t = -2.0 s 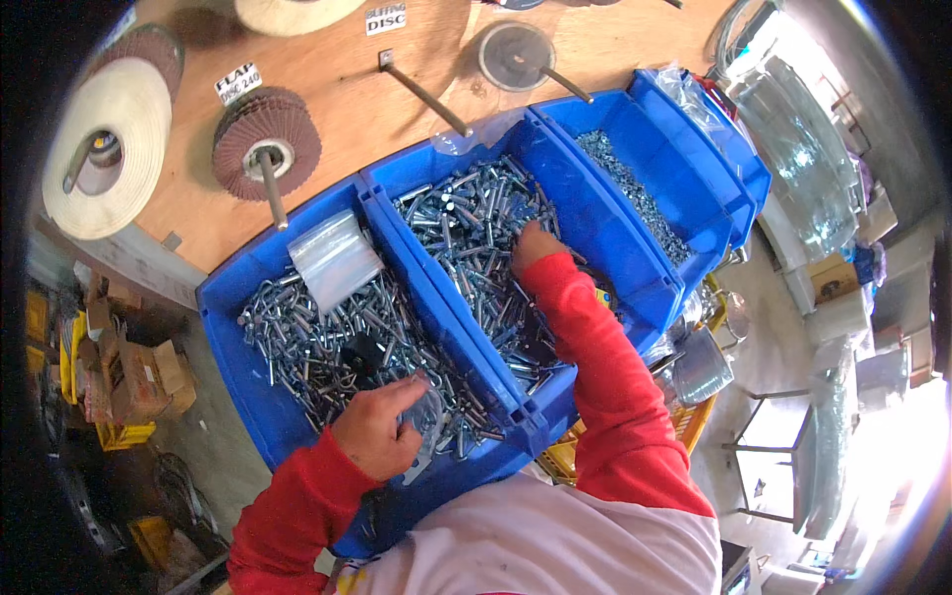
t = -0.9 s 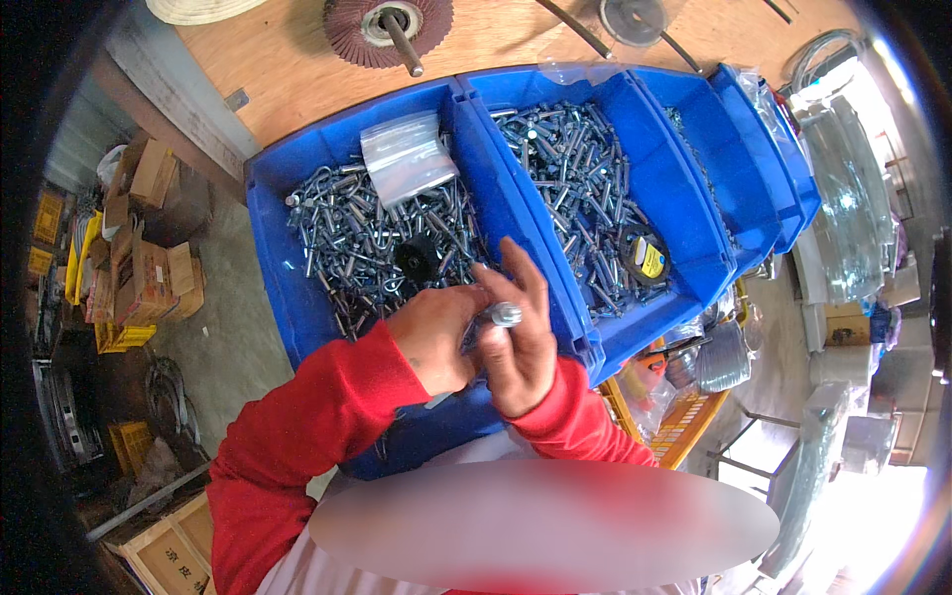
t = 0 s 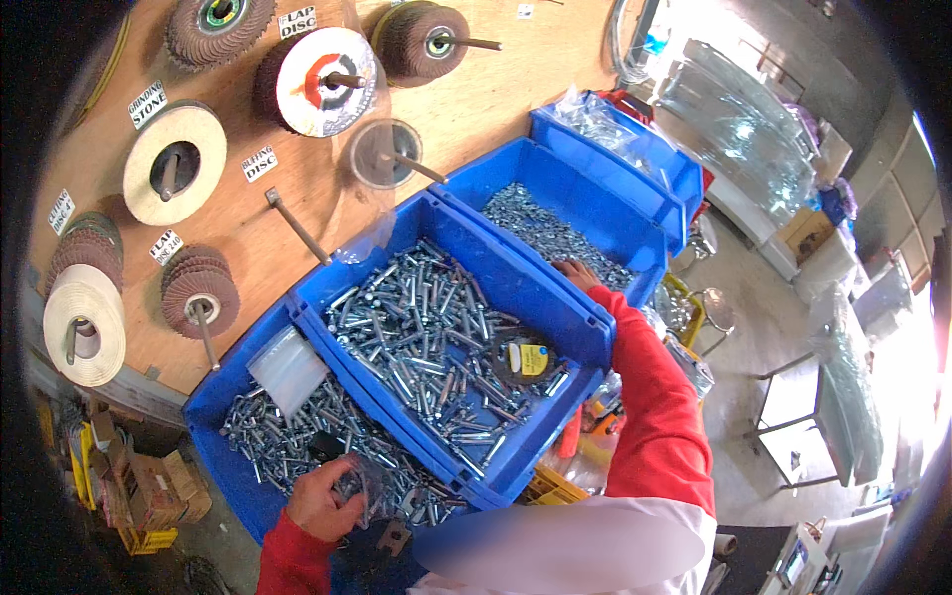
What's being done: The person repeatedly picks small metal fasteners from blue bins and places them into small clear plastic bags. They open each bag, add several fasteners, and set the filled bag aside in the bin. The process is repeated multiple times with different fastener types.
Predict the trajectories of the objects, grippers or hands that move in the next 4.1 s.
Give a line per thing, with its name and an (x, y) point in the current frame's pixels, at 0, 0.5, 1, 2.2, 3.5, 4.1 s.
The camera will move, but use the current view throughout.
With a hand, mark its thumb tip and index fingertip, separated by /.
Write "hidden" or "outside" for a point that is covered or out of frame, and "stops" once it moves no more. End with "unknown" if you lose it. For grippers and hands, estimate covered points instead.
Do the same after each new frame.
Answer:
small clear zip bag: (359, 485) (359, 489) (365, 493) (394, 497) (382, 498) (376, 503)
handful of small steel nuts: hidden hidden (623, 285) (407, 485) (394, 488) hidden
left hand: (360, 502)/(355, 467) (362, 501)/(355, 465) (359, 500)/(355, 467) (373, 502)/(384, 468) (368, 503)/(373, 472) (381, 533)/(375, 515)
right hand: (550, 285)/(547, 268) (566, 282)/(565, 282) (654, 272)/(619, 260) (435, 448)/(404, 462) (377, 487)/(378, 465) (385, 492)/(408, 500)

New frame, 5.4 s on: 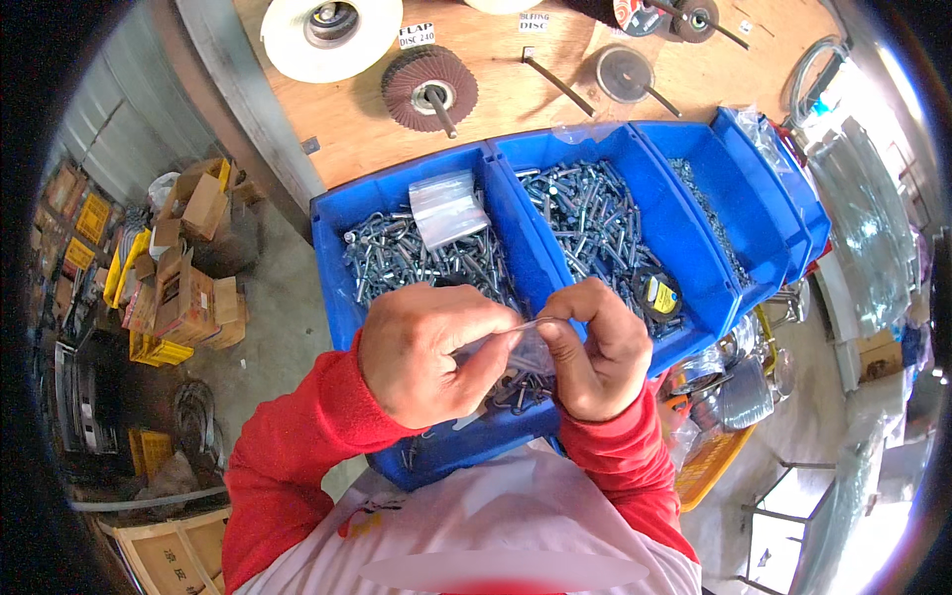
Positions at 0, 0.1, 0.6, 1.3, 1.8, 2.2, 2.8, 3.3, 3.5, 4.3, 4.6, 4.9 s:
small clear zip bag: (524, 351) (526, 357) (500, 368) (522, 363) (535, 348) (537, 351) (497, 410) (589, 388) (758, 239) (793, 228) (801, 226) (809, 223)
small clear zip bag: hidden hidden hidden hidden hidden hidden hidden hidden (452, 200) (443, 203) (442, 204) (434, 212)
left hand: (504, 344)/(500, 329) (511, 343)/(512, 338) (498, 363)/(494, 363) (495, 358)/(493, 359) (487, 338)/(479, 340) (489, 337)/(492, 334) (484, 381)/(474, 385) (512, 337)/(505, 337) (466, 233)/(458, 215) (442, 256)/(434, 237) (439, 248)/(432, 241) (411, 215)/(406, 215)
right hand: (531, 326)/(540, 322) (538, 332)/(543, 328) (522, 351)/(529, 349) (554, 338)/(558, 338) (593, 330)/(594, 331) (600, 331)/(599, 331) (528, 397)/(531, 392) (640, 373)/(655, 395) (799, 193)/(801, 217) (630, 297)/(633, 302) (658, 291)/(656, 294) (805, 213)/(796, 219)

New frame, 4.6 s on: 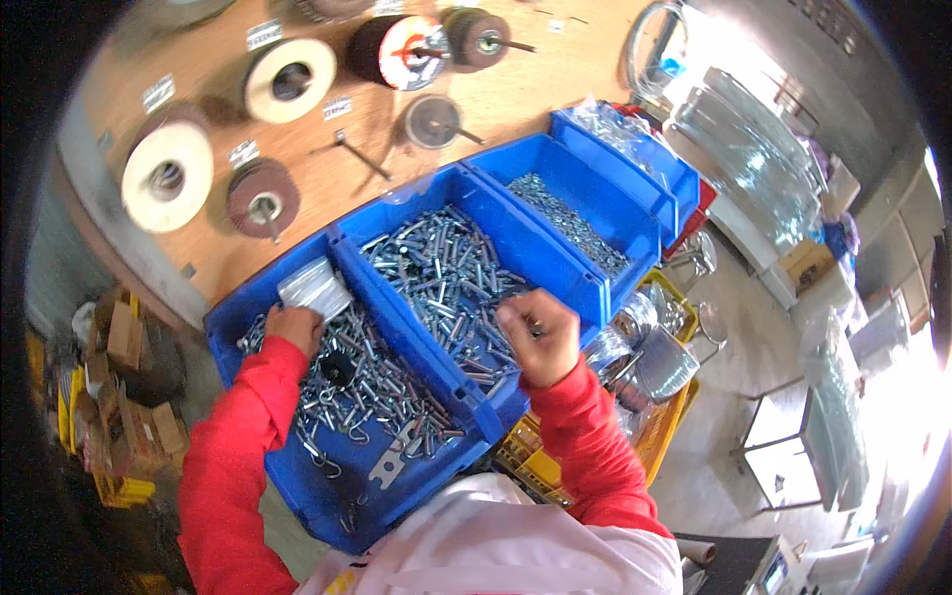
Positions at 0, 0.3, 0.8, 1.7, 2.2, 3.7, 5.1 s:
small clear zip bag: (655, 190) (666, 184) (628, 133) hidden hidden hidden hidden
small clear zip bag: (314, 292) (307, 301) (206, 389) (381, 329) (407, 385) (370, 467) (314, 359)
left hand: (322, 332)/(316, 327) (288, 310)/(285, 311) (172, 399)/(178, 394) (350, 305)/(344, 341) (347, 406)/(363, 413) (357, 483)/(346, 484) (298, 364)/(301, 345)
right hand: (504, 311)/(504, 314) (658, 177)/(651, 186) (623, 134)/(623, 128) (553, 252)/(549, 173) (460, 334)/(461, 342) (394, 449)/(410, 459) (392, 424)/(385, 411)

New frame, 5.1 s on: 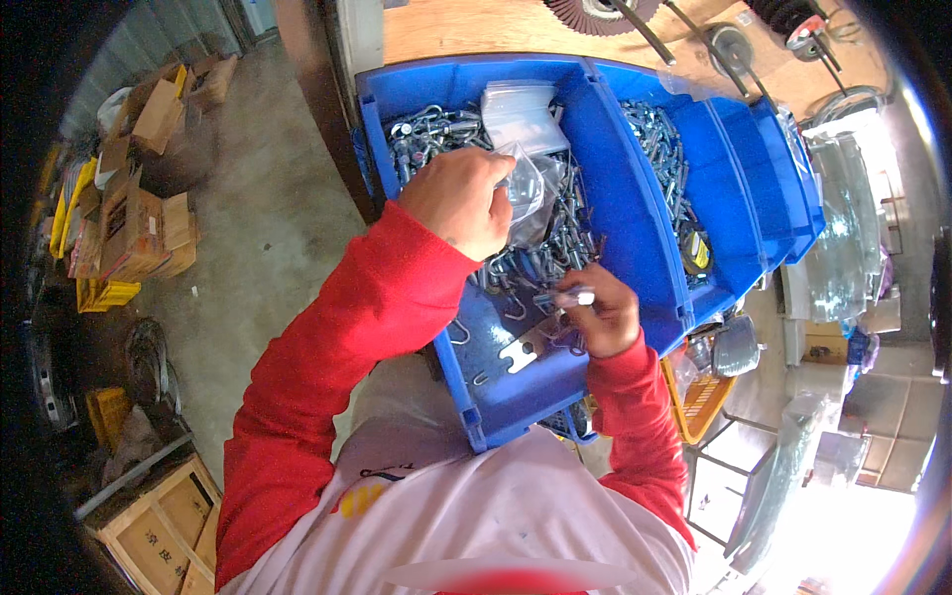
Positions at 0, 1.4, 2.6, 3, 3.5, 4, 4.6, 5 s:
small clear zip bag: (527, 196) (547, 302) (588, 312) (607, 305) (610, 316) (590, 292) (601, 299) (592, 299)
handful of steel hook bolts: (571, 297) (556, 276) hidden hidden hidden hidden hidden hidden
handful of steel bolts: hidden hidden (649, 260) (713, 278) (672, 309) hidden hidden hidden
left hand: (494, 191)/(505, 169) (524, 326)/(538, 275) (575, 299)/(594, 291) (598, 303)/(616, 279) (601, 319)/(626, 274) (574, 304)/(601, 267) (575, 308)/(611, 265) (568, 304)/(596, 266)
right hand: (562, 304)/(560, 287) (553, 324)/(562, 294) (648, 264)/(656, 260) (727, 274)/(718, 270) (649, 317)/(666, 283) (779, 237)/(769, 238) (701, 246)/(703, 240) (693, 243)/(696, 243)

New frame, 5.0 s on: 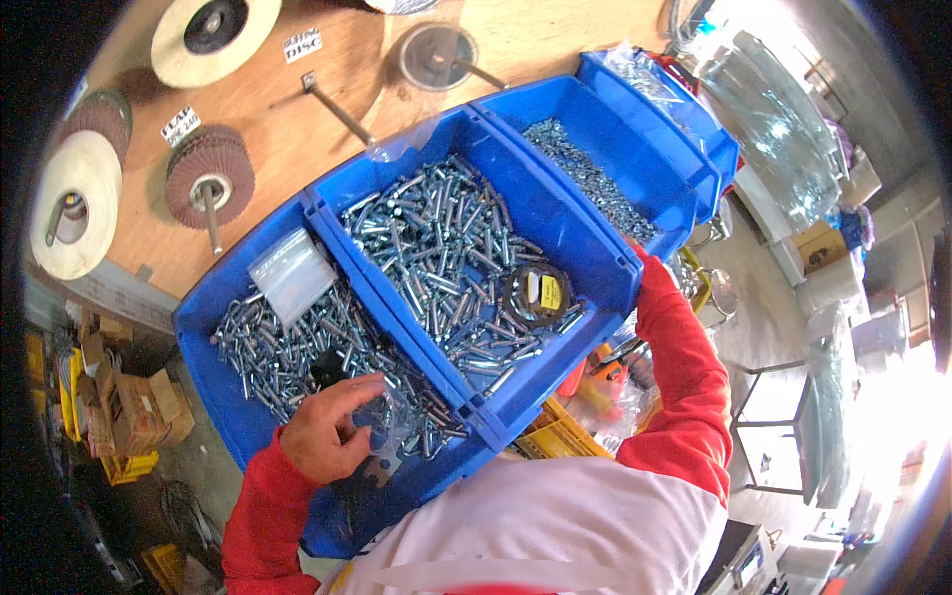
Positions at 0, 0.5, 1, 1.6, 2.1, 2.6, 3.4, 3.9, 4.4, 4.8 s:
handful of small steel nuts: hidden (626, 221) (642, 242) (657, 256) hidden hidden (453, 413) hidden hidden hidden
left hand: (363, 433)/(379, 390) (366, 432)/(382, 390) (361, 431)/(378, 393) (357, 429)/(375, 391) (358, 428)/(376, 392) (367, 432)/(386, 397) (382, 427)/(397, 384) (378, 433)/(401, 400) (378, 428)/(379, 386) (420, 470)/(401, 463)
right hand: (583, 258)/(591, 254) (631, 201)/(619, 209) (682, 239)/(646, 216) (701, 265)/(677, 225) (590, 236)/(596, 238) (595, 245)/(597, 246) (406, 421)/(408, 405) (396, 421)/(377, 426) (398, 397)/(420, 399) (391, 406)/(418, 416)

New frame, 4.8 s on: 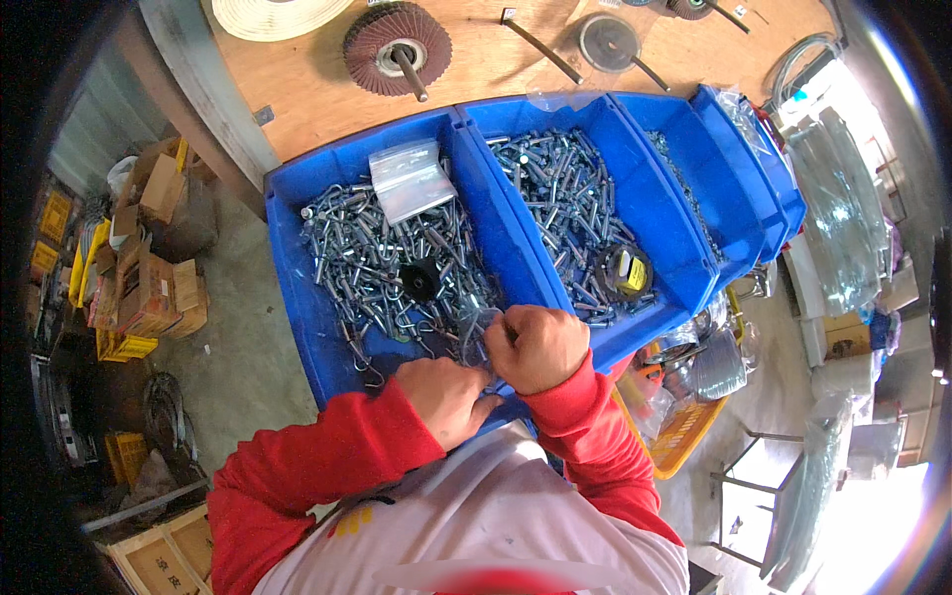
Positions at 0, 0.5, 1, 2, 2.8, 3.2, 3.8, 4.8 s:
small clear zip bag: (479, 342) (470, 363) (470, 374) (503, 351) (518, 338) (527, 338) (527, 354) (516, 363)
left hand: (491, 397)/(472, 386) (421, 398)/(430, 384) (419, 402)/(418, 397) (479, 336)/(488, 309) (456, 317)/(449, 318) (447, 306)/(437, 307) (484, 333)/(470, 332) (497, 344)/(478, 344)
right hand: (492, 321)/(512, 339) (505, 361)/(490, 319) (503, 375)/(505, 361) (520, 324)/(540, 319) (564, 317)/(570, 322) (578, 326)/(588, 326) (572, 337)/(580, 339) (551, 339)/(554, 343)

